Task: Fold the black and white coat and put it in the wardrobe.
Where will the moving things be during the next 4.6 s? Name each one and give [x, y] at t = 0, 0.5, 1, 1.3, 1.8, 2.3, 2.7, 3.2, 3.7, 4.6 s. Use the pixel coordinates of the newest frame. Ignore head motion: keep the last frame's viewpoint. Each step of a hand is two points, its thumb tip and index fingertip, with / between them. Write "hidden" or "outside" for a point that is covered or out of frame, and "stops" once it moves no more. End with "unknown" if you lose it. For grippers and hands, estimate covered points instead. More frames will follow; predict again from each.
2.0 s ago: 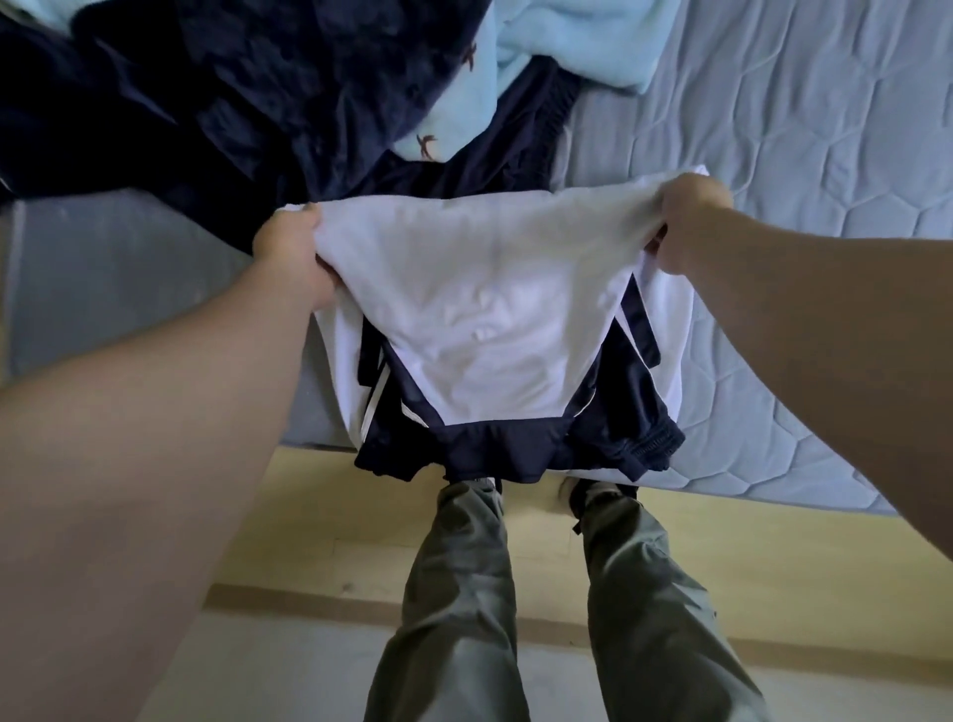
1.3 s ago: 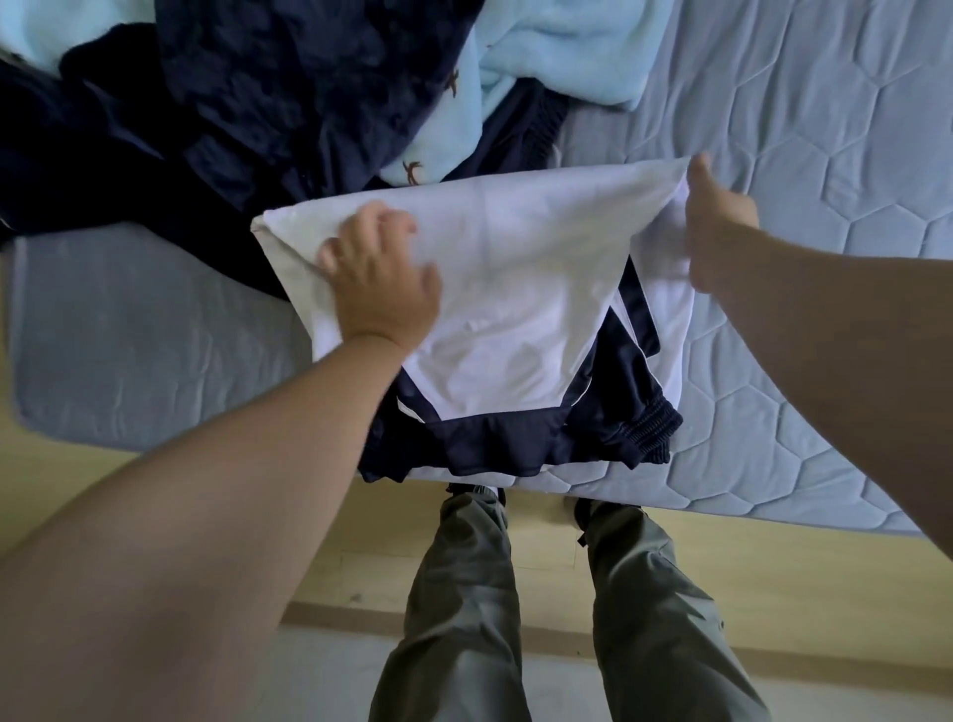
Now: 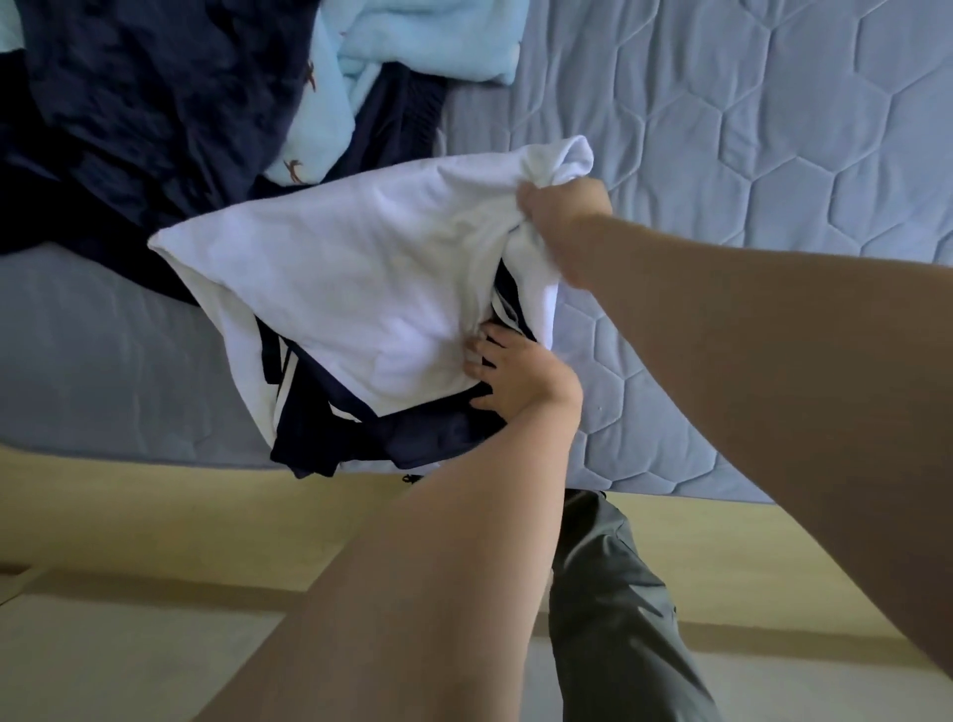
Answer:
black and white coat: [399, 310] [638, 255] [739, 297] [667, 299] [652, 282] [671, 277] [678, 280] [623, 267] hidden hidden
left hand: [543, 370]/[480, 327] [791, 371]/[762, 296] [706, 406]/[718, 397] [594, 380]/[601, 366] [558, 361]/[548, 360] [633, 257]/[600, 273] [634, 263]/[616, 275] [389, 91]/outside unknown
right hand: [525, 182]/[541, 200] [921, 86]/[916, 107] [801, 132]/[784, 149] [614, 117]/[629, 135] [690, 187]/[696, 159] [741, 243]/[750, 280] [757, 257]/[727, 280] outside unknown

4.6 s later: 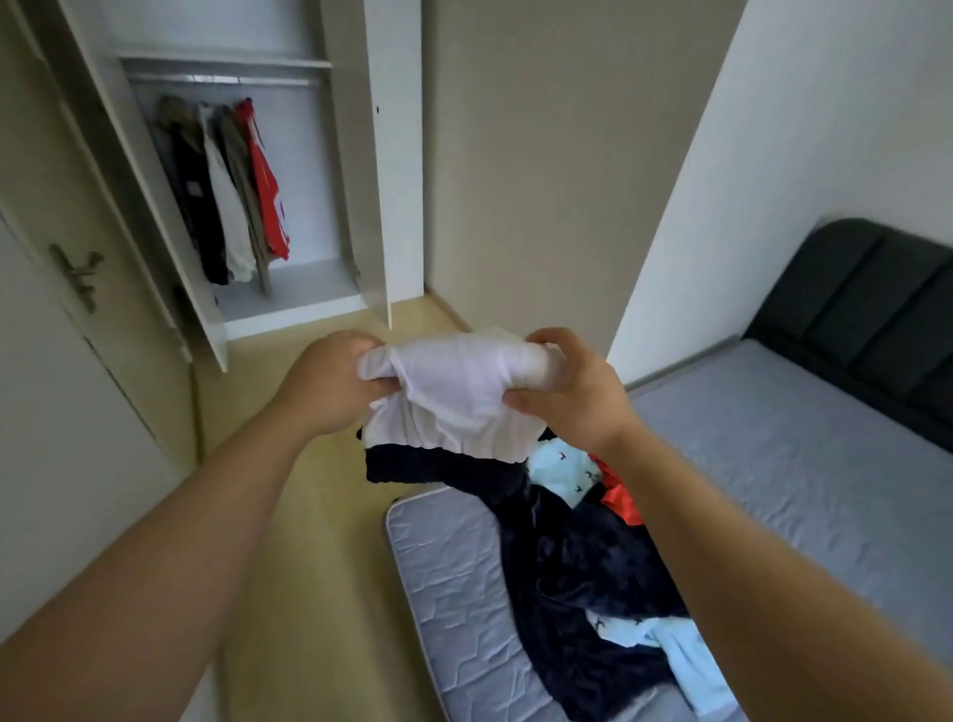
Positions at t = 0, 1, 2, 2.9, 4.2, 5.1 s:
black and white coat: [454, 405] [245, 263] [206, 137] [208, 33] [156, 27] [159, 15]
left hand: [402, 380]/[391, 382] [202, 223]/[230, 248] [191, 129]/[202, 144] [184, 43]/[187, 40] [148, 23]/[130, 21] [193, 9]/[190, 9]
right hand: [508, 393]/[527, 342] [298, 230]/[312, 240] [233, 137]/[244, 159] [221, 34]/[239, 29] [162, 42]/[151, 24] [208, 15]/[205, 16]

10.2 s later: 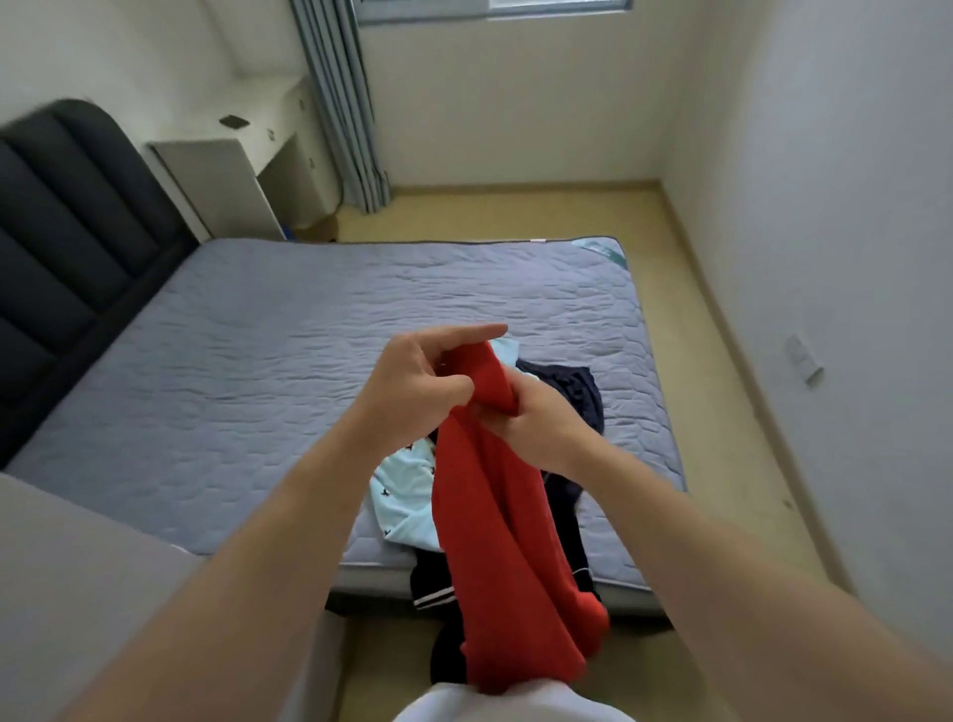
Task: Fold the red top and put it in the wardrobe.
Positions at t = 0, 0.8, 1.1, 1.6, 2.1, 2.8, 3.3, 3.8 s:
red polo top: [509, 529] [548, 365] [530, 376] [592, 398] [539, 344] [530, 382] [507, 392] [507, 422]
left hand: [462, 396]/[505, 329] [508, 326]/[509, 320] [498, 250]/[498, 253] [469, 364]/[447, 383] [394, 261]/[399, 254] [359, 282]/[363, 292] [322, 278]/[334, 282] [301, 348]/[337, 369]
right hand: [476, 413]/[464, 377] [575, 249]/[583, 227] [609, 250]/[573, 246] [705, 204]/[677, 202] [786, 267]/[751, 263] [747, 287]/[712, 297] [702, 292]/[687, 298] [706, 380]/[703, 410]

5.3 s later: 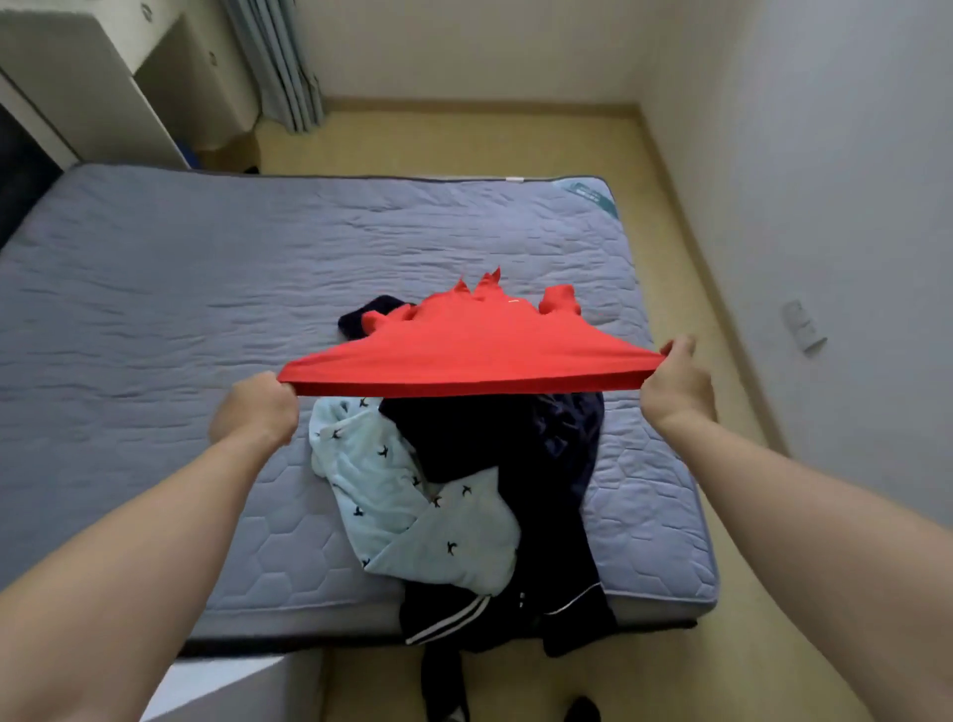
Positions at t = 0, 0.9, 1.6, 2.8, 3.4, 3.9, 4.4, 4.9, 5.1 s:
red polo top: [476, 345] [486, 481] [486, 495] [473, 470] [470, 471] [468, 489] [515, 500] [528, 482] [528, 478]
left hand: [270, 394]/[280, 409] [375, 624]/[400, 590] [447, 617]/[418, 620] [378, 467]/[375, 465] [350, 457]/[335, 458] [437, 475]/[435, 469] [537, 446]/[542, 438] [536, 418]/[546, 391] [547, 413]/[549, 405]
right hand: [674, 377]/[669, 357] [613, 605]/[599, 582] [565, 615]/[564, 610] [403, 471]/[421, 429] [397, 479]/[403, 437] [468, 451]/[463, 433] [585, 445]/[602, 427] [579, 430]/[589, 422] [584, 423]/[588, 426]

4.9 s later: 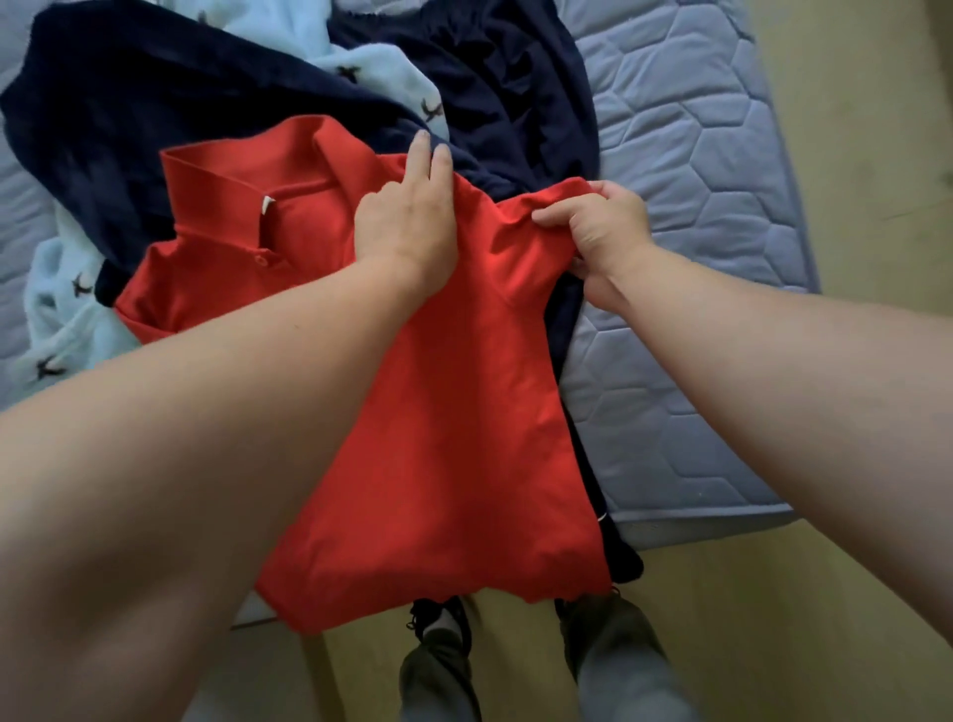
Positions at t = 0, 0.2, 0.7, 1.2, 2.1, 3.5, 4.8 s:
red polo top: [432, 372] [429, 367] [428, 366] [446, 384] [381, 394] [333, 407] [393, 572]
left hand: [424, 220]/[434, 142] [446, 202]/[453, 177] [483, 157]/[468, 161] [498, 294]/[485, 233] [384, 220]/[423, 189] [109, 308]/[106, 307] [288, 666]/[301, 645]
right hand: [530, 224]/[553, 195] [538, 202]/[548, 208] [580, 202]/[585, 206] [536, 227]/[554, 249] [404, 355]/[408, 321] [425, 232]/[391, 206] [532, 595]/[552, 599]

